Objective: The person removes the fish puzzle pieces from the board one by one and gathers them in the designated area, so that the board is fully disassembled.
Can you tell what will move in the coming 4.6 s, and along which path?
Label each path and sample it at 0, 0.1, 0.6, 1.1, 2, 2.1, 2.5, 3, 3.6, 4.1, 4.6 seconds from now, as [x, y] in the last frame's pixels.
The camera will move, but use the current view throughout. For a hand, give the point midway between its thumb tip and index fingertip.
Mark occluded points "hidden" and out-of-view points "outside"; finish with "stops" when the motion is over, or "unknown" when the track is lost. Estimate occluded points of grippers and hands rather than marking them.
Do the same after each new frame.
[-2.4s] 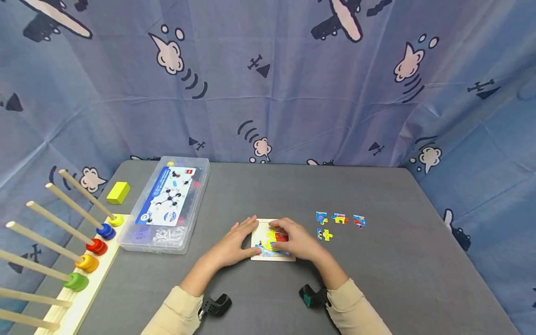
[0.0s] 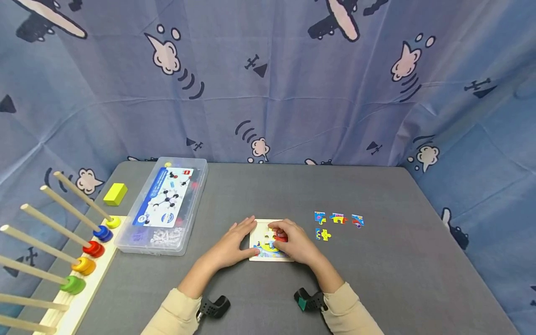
yellow fish-body puzzle piece: [270, 234] [269, 234] [282, 231] [310, 232] [341, 235] stops
right hand: [280, 234] [279, 233] [292, 230] [318, 228] [349, 231] [349, 231] [350, 232] [351, 232] [349, 230] [329, 231] [307, 237]

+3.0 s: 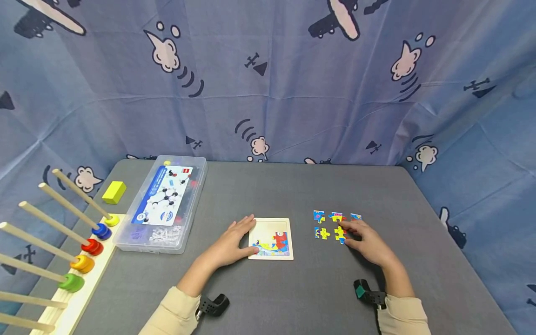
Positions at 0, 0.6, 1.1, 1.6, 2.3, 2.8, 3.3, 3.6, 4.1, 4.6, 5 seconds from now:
red fish-tail puzzle piece: [281, 237] [281, 237] [281, 237] [281, 237] [281, 237] [280, 238] [280, 237] [280, 237] [282, 236] [292, 232] [314, 232]
right hand: [350, 231] [348, 229] [328, 230] [307, 236] [287, 238] [287, 241] [288, 240] [289, 237] [290, 235] [301, 231] [323, 231]

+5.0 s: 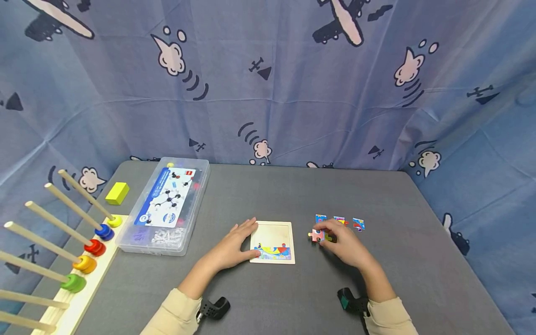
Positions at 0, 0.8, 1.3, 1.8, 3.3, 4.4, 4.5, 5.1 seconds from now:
red fish-tail puzzle piece: [317, 235] [359, 238] stops
right hand: [325, 235] [366, 237] [368, 242] [368, 241] [296, 239] [269, 252] stops

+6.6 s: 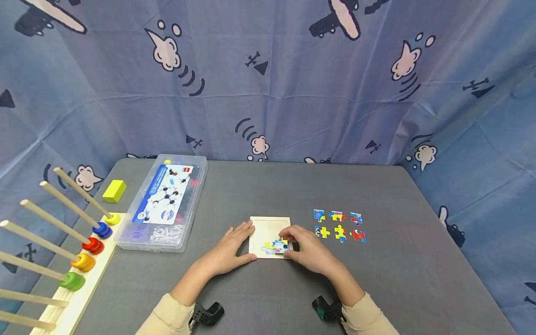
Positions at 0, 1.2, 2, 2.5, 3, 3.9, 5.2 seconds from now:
light blue corner puzzle piece: [280, 246] [323, 249] stops
right hand: [290, 245] [331, 247] [332, 246] [323, 242] [297, 245] [278, 250] [278, 249]

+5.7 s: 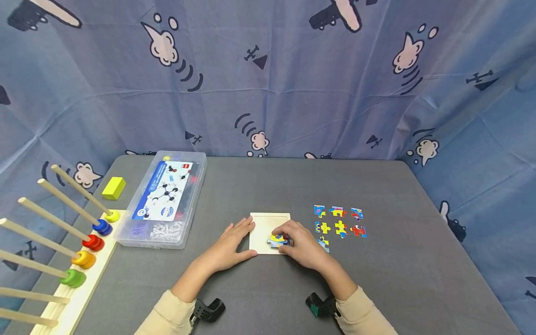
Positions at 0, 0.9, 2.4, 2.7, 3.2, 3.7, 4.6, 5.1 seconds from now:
yellow and blue edge puzzle piece: [277, 241] [329, 242] [343, 246] stops
right hand: [285, 241] [335, 242] [351, 245] [352, 243] [342, 241] [319, 243] [291, 240] [291, 242]

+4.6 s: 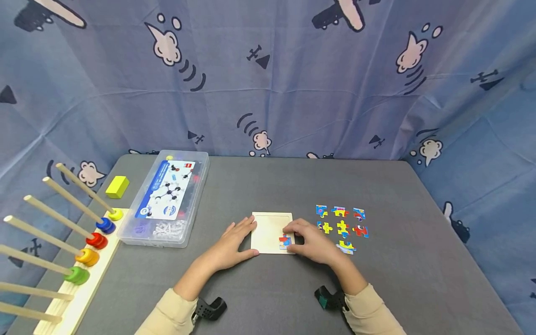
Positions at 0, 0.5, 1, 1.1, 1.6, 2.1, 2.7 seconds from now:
red and blue corner puzzle piece: [285, 242] [285, 242] [285, 242] [285, 242] [285, 241] [292, 242] [331, 241]
right hand: [293, 239] [293, 241] [294, 242] [294, 242] [293, 241] [300, 241] [339, 239]

